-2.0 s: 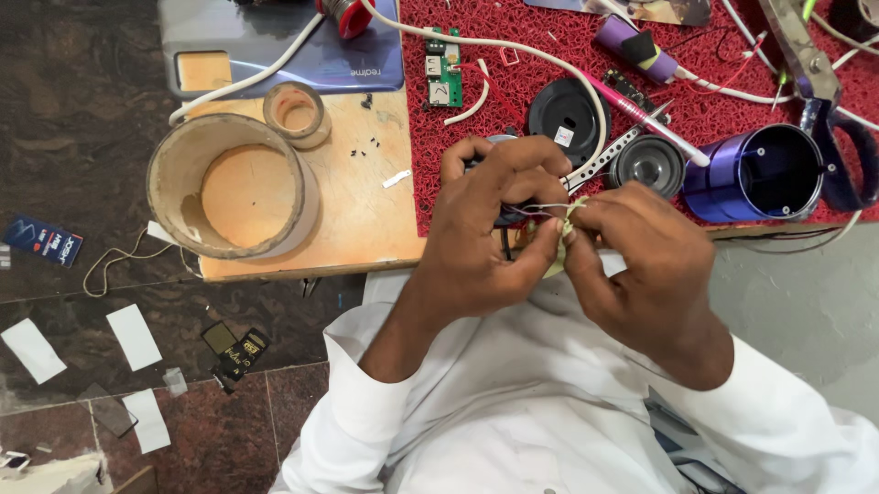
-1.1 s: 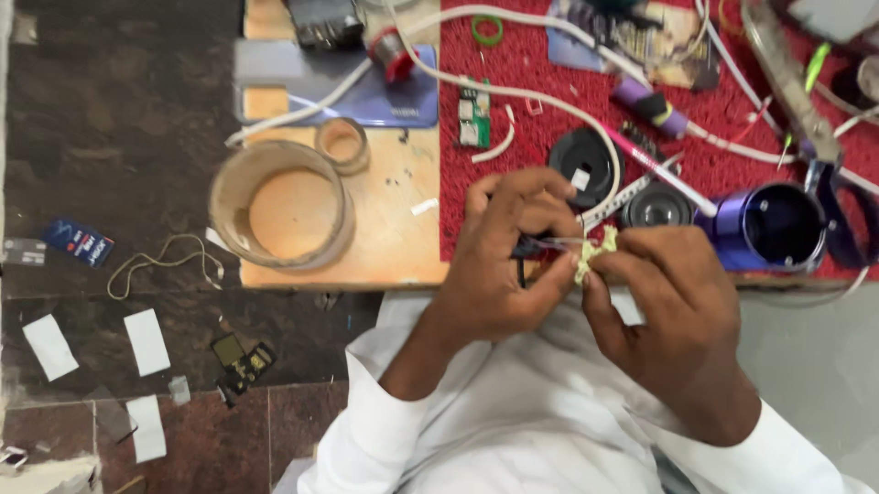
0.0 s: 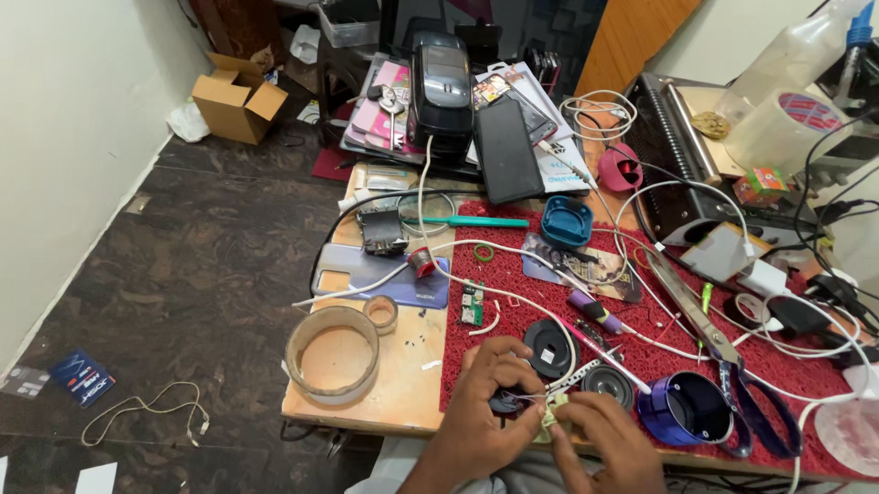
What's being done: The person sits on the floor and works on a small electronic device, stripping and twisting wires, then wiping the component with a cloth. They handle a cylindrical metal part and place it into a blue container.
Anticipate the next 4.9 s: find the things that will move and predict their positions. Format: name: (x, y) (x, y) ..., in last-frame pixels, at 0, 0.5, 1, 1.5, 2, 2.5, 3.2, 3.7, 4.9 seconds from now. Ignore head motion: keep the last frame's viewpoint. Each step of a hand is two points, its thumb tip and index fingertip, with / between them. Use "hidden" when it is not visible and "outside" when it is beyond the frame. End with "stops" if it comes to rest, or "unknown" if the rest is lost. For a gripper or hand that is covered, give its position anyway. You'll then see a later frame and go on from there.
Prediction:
light green cloth: (552, 413) (544, 423) (543, 447) (553, 405) (550, 420) (619, 406) (635, 299) stops
round gray speaker base with battery and wires: (505, 398) (502, 398) (503, 388) (499, 386) (500, 383) (499, 385) (489, 383) stops
left hand: (539, 408)/(533, 381) (535, 411)/(532, 365) (538, 411)/(531, 358) (534, 403)/(527, 347) (532, 409)/(528, 360) (533, 402)/(524, 351) (519, 389)/(516, 378) (528, 384)/(527, 379) (529, 387)/(525, 384)
right hand: (559, 428)/(566, 409) (552, 423)/(556, 406) (571, 415)/(551, 414) (555, 415)/(563, 402) (544, 412)/(549, 411) (663, 386)/(663, 385) (558, 390)/(559, 376) (557, 390)/(560, 376) (548, 387)/(557, 376)

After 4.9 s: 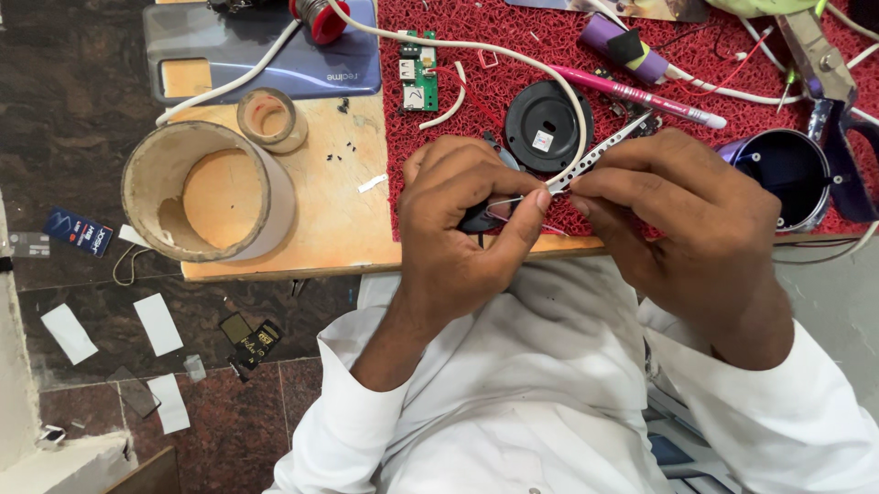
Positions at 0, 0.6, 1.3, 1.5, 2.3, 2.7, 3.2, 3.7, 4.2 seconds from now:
round gray speaker base with battery and wires: (481, 209) (482, 210) (478, 211) (477, 211) (480, 190) (481, 190) (482, 196) (488, 191) (466, 148)
left hand: (542, 197)/(534, 195) (551, 217)/(547, 203) (542, 217)/(535, 209) (539, 220)/(536, 209) (510, 228)/(488, 173) (501, 239)/(468, 163) (470, 247)/(480, 157) (495, 238)/(483, 141) (465, 150)/(464, 93)
right hand: (572, 194)/(586, 176) (582, 216)/(576, 197) (570, 206)/(577, 191) (559, 210)/(568, 192) (590, 215)/(590, 224) (600, 239)/(600, 242) (589, 252)/(590, 255) (591, 227)/(592, 233) (593, 136)/(587, 140)

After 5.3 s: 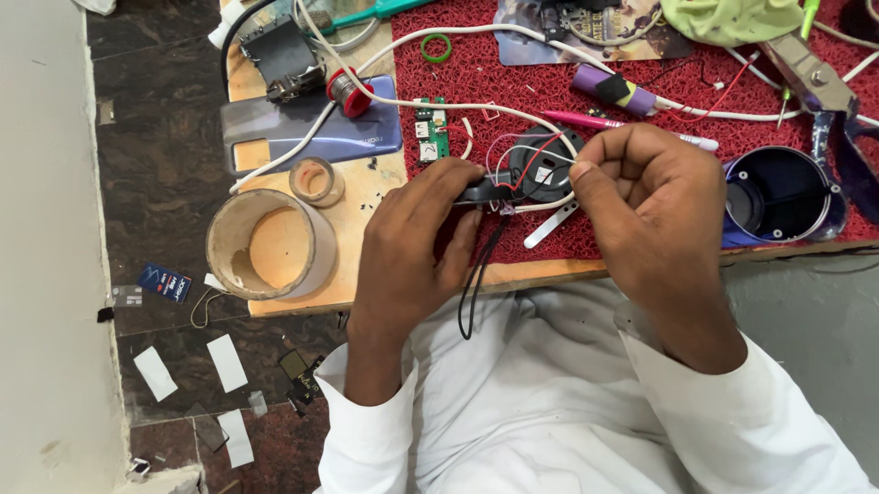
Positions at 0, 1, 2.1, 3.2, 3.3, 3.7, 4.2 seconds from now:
round gray speaker base with battery and wires: (483, 191) (483, 231) (500, 253) (491, 255) stops
left hand: (473, 217)/(474, 170) (503, 290)/(497, 223) (547, 264)/(548, 251) (539, 257)/(535, 251) stops
right hand: (577, 168)/(576, 171) (564, 262)/(570, 260) (571, 261)/(574, 247) (555, 243)/(567, 235) (555, 241)/(567, 234) (554, 245)/(558, 229) (554, 244)/(565, 242)

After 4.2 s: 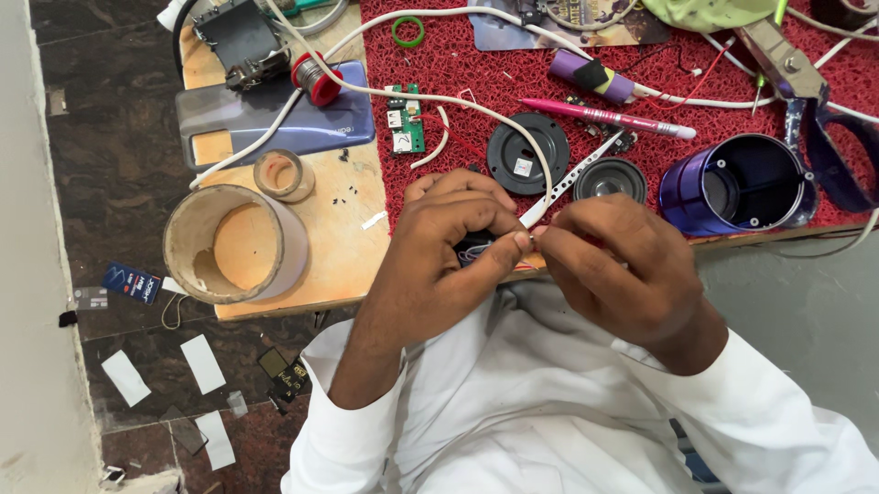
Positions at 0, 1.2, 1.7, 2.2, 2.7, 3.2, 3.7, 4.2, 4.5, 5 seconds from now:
round gray speaker base with battery and wires: (474, 246) (470, 252) (472, 254) (480, 265) (480, 267) (482, 268) (481, 268) (482, 265) stops
right hand: (537, 236)/(549, 234) (557, 257)/(537, 227) (566, 267)/(535, 236) (557, 253)/(553, 230) (544, 260)/(541, 237) (555, 253)/(553, 235) (538, 246)/(545, 230) (555, 225)/(552, 243) (573, 226)/(566, 256) (563, 251)/(543, 225)

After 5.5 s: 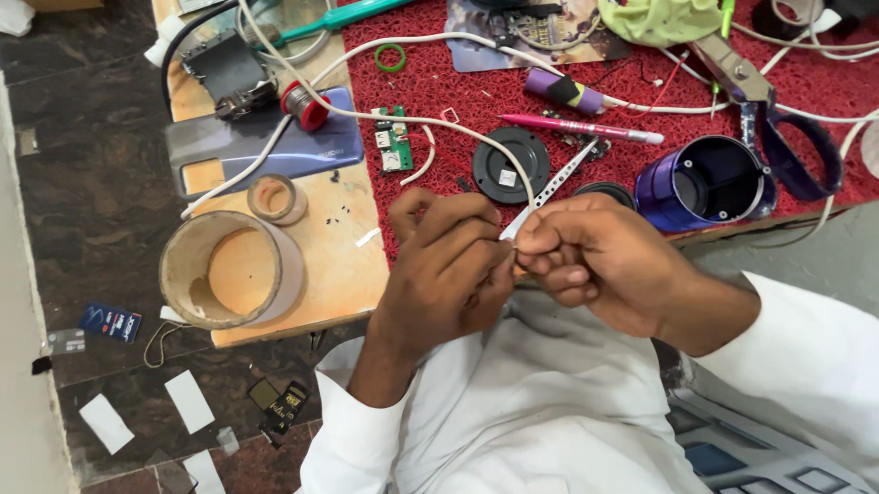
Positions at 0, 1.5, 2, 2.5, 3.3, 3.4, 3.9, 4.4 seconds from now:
round gray speaker base with battery and wires: hidden (465, 253) (451, 268) (469, 272) (448, 240) stops
round metal speaker driver: (603, 193) (593, 208) (592, 259) (586, 256) (650, 292) (663, 294) (681, 300) (695, 284)
small metal screw: hidden hidden (592, 272) (557, 265) hidden hidden hidden (616, 303)
left hand: (511, 255)/(502, 254) (499, 236)/(494, 228) (488, 253)/(494, 233) (517, 317)/(503, 248) (630, 335)/(641, 294) (626, 338)/(653, 295) (646, 314)/(658, 290) (592, 294)/(610, 286)
right hand: (529, 246)/(525, 256) (610, 243)/(568, 177) (637, 265)/(590, 229) (572, 285)/(614, 226) (646, 346)/(658, 258) (652, 344)/(665, 256) (701, 325)/(649, 265) (744, 275)/(652, 276)

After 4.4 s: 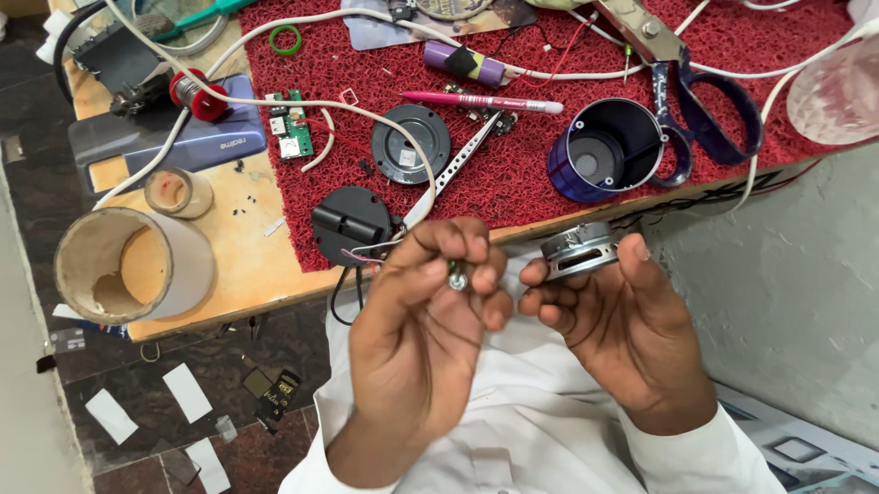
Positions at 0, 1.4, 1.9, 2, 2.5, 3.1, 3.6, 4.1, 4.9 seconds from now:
round metal speaker driver: (580, 252) (559, 315) (555, 331) (553, 332) (565, 349) (610, 327) (573, 302) (557, 321) (569, 314)
left hand: (430, 271)/(450, 262) (524, 271)/(518, 303) (558, 307)/(519, 324) (552, 305)/(519, 324) (504, 269)/(498, 323) (464, 346)/(459, 365) (480, 369)/(469, 397) outside/(120, 27) outside
right hand: (641, 238)/(553, 247) (599, 296)/(552, 308) (572, 319)/(551, 316) (573, 318)/(549, 315) (600, 350)/(551, 316) (645, 333)/(597, 303) (601, 302)/(559, 279) (561, 324)/(543, 297) (576, 318)/(559, 298)

